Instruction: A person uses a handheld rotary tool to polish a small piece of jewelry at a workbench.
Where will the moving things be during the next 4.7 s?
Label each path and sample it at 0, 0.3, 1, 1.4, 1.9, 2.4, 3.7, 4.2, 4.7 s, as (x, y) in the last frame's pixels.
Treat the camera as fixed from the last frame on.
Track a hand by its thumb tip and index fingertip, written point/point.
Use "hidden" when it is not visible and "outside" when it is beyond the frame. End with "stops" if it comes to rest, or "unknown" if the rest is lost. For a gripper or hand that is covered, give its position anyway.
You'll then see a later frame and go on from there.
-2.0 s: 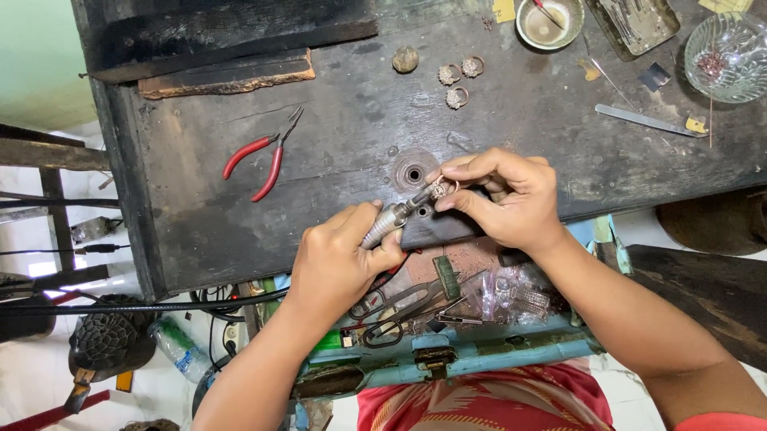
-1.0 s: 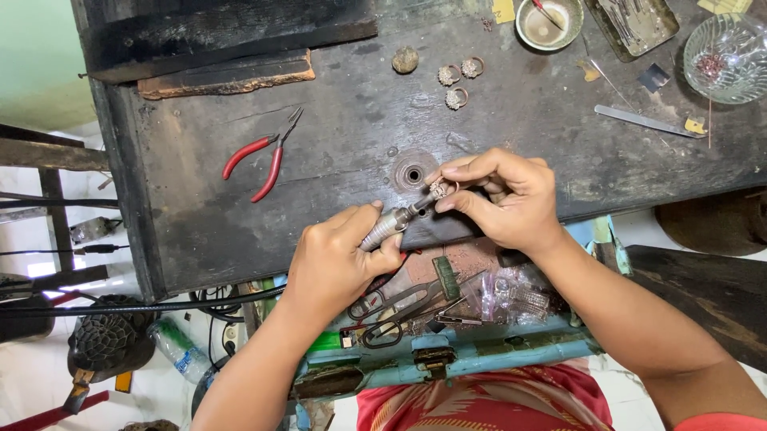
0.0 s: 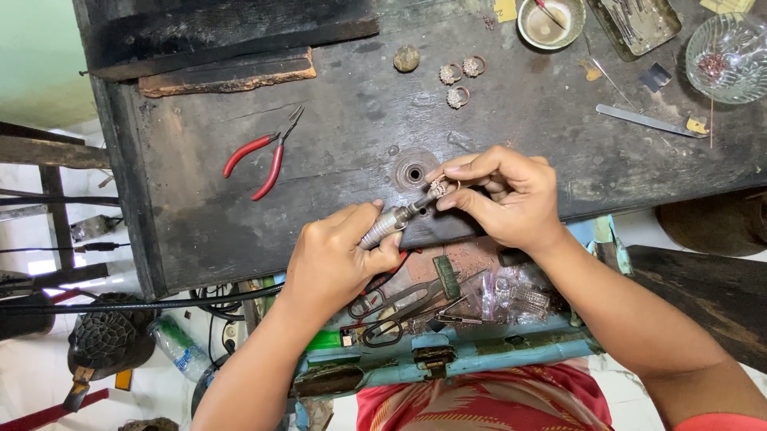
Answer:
right hand: (439, 199)/(453, 179) (439, 198)/(452, 180) (439, 199)/(452, 181) (439, 200)/(453, 180) (438, 199)/(451, 179) (439, 198)/(452, 182) (434, 199)/(441, 180) (436, 206)/(444, 166) (439, 196)/(448, 177)

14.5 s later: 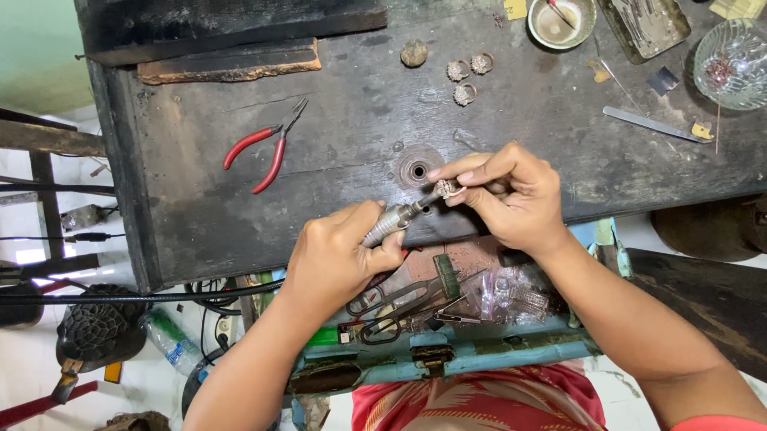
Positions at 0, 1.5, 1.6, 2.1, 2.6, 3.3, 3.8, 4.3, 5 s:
right hand: (448, 191)/(465, 185) (445, 192)/(452, 176) (445, 191)/(454, 178) (443, 192)/(452, 180) (440, 193)/(451, 177) (439, 190)/(445, 160) (441, 190)/(448, 163) (442, 191)/(451, 167) (444, 190)/(455, 171)

